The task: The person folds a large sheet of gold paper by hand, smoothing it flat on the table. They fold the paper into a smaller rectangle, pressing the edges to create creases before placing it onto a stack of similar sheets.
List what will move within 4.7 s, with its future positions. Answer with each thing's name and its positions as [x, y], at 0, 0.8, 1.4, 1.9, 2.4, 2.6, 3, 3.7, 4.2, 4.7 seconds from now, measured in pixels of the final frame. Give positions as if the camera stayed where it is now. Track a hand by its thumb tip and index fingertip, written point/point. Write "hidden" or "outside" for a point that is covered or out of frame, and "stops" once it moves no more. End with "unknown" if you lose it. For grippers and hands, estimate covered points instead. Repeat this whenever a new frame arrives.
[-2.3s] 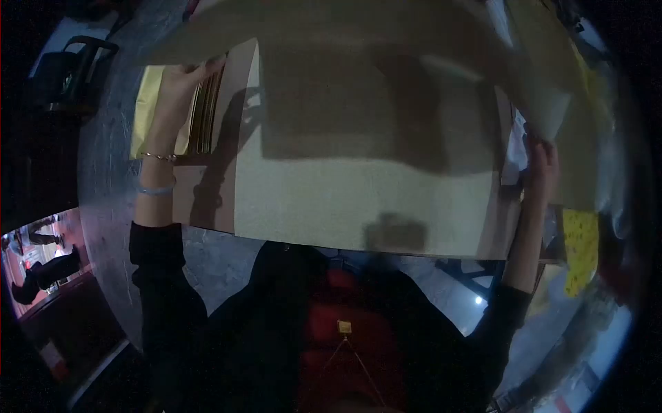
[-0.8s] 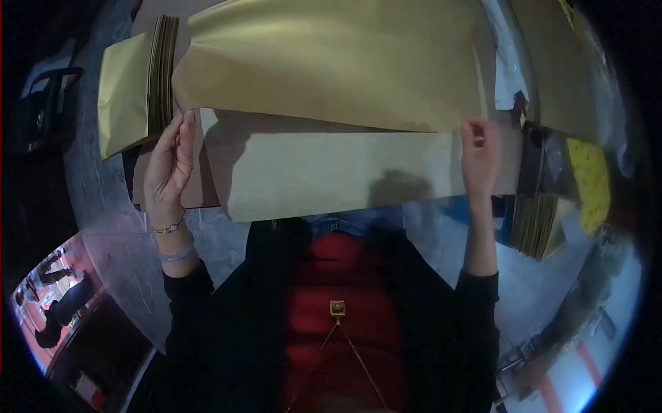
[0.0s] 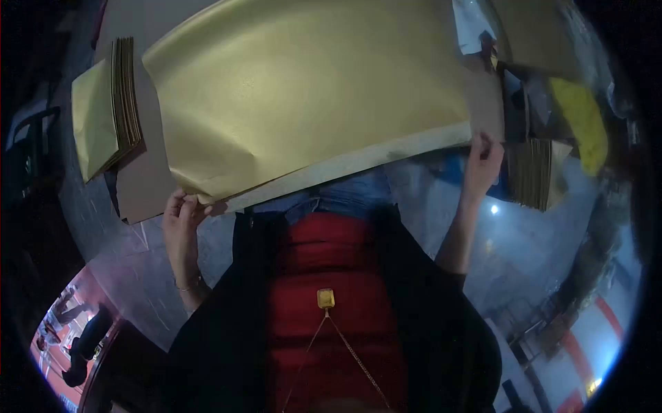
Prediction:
large gold paper sheet: [308, 93] [296, 74] [267, 98] [277, 91] [281, 83] [277, 85] [273, 68] [272, 72] [291, 69] [315, 55]
left hand: [188, 195]/[188, 186] [192, 200]/[194, 191] [191, 206]/[192, 195] [204, 208]/[195, 203] [206, 204]/[207, 198] [199, 200]/[198, 197] [167, 168]/[167, 162] [236, 163]/[230, 135] [236, 162]/[232, 134] [231, 166]/[230, 140]
right hand: [479, 137]/[483, 132] [478, 121]/[482, 123] [475, 118]/[482, 108] [481, 117]/[481, 109] [474, 119]/[471, 110] [471, 117]/[471, 107] [461, 106]/[460, 95] [461, 109]/[472, 93] [467, 112]/[478, 96] [482, 120]/[490, 104]

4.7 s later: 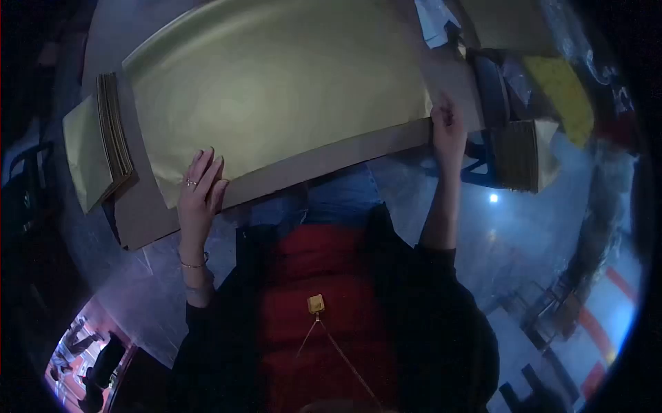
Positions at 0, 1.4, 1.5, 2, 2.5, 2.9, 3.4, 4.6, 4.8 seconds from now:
large gold paper sheet: [277, 81] [277, 83] [276, 83] [281, 79] [277, 80] [263, 81] [238, 98] [257, 66] [260, 69]
right hand: [435, 110]/[442, 93] [428, 108]/[432, 93] [427, 108]/[432, 94] [441, 116]/[444, 103] [430, 117]/[432, 107] [368, 128]/[364, 114] [324, 149]/[307, 125] [333, 154]/[319, 127] [328, 157]/[314, 128]

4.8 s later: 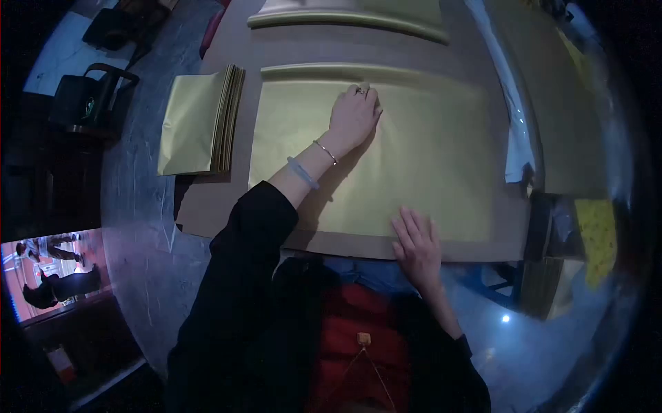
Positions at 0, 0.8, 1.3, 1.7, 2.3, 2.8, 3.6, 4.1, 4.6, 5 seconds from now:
large gold paper sheet: [374, 153] [366, 155] [372, 150] [364, 162] [370, 149] [379, 149] [382, 147] [383, 148] [384, 149] [371, 145]
left hand: [379, 110]/[372, 97] [384, 96]/[372, 72] [365, 90]/[356, 67] [341, 88]/[334, 68] [330, 82]/[322, 70] stops

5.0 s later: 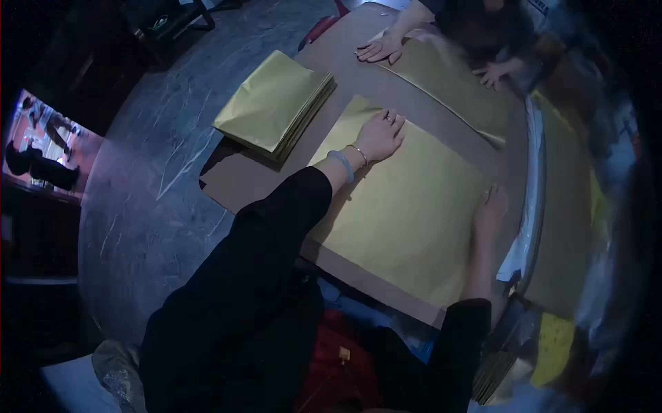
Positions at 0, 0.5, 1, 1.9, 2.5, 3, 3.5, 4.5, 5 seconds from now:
large gold paper sheet: [403, 201] [403, 205] [404, 204] [421, 216] [417, 221] [414, 224] [413, 220] [403, 213] [400, 209]
left hand: [402, 134]/[401, 118] [395, 131]/[392, 112] [380, 126]/[371, 106] [382, 124]/[374, 106] [379, 121]/[370, 101] [379, 120]/[370, 102] [389, 222]/[394, 198] [361, 274]/[368, 261] [360, 273]/[368, 260]
right hand: [486, 192]/[496, 183] [486, 196]/[496, 188] [486, 198]/[496, 190] [401, 143]/[410, 129] [497, 214]/[506, 204] [463, 247]/[473, 229] [462, 258]/[470, 240] [457, 255]/[464, 239] [474, 180]/[480, 172]

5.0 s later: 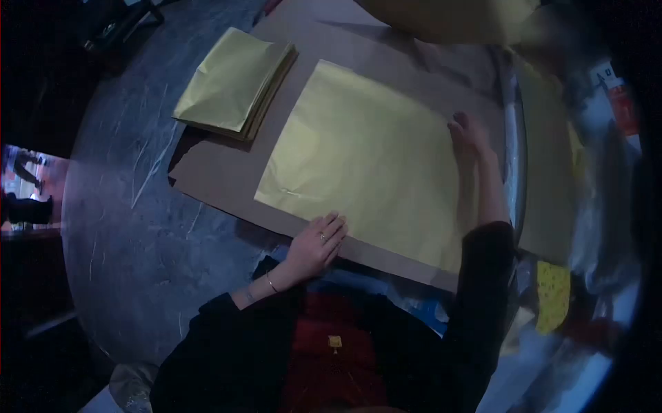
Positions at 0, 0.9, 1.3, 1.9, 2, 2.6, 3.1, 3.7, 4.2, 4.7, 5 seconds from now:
large gold paper sheet: [372, 165] [400, 183] [398, 192] [331, 249] [328, 244] [343, 247] [358, 214] [359, 213] [357, 208] stops
left hand: [339, 244]/[345, 228] [402, 296]/[426, 259] [367, 256]/[383, 245] [267, 264]/[279, 260] [266, 265]/[275, 261] [258, 243]/[267, 241] [279, 205]/[274, 210] [281, 202]/[274, 204] stops
right hand: [452, 124]/[457, 116] [505, 165]/[501, 169] [507, 215]/[503, 212] [418, 257]/[422, 234] [404, 253]/[404, 229] [397, 292]/[395, 278] [414, 270]/[423, 258] [414, 265]/[419, 254] stops

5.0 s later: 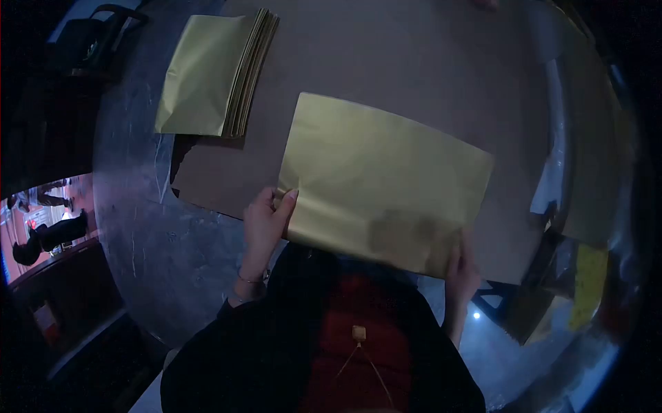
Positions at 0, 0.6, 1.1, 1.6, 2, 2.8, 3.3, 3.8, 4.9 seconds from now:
large gold paper sheet: [383, 184] [376, 182] [382, 186] [396, 193] [395, 190] [398, 187] [385, 188] [376, 187] [386, 189]
left hand: [293, 193]/[282, 200] [294, 195]/[279, 199] [296, 196]/[278, 200] [378, 214]/[384, 175] [375, 212]/[384, 174] [377, 214]/[384, 170] [375, 211]/[379, 167] [374, 208]/[376, 164] [380, 182]/[370, 143]
right hand: [457, 248]/[464, 232] [456, 248]/[464, 231] [455, 249]/[463, 233] [458, 248]/[468, 233] [474, 231]/[482, 220] [461, 191]/[477, 168] [461, 189]/[479, 164] stops

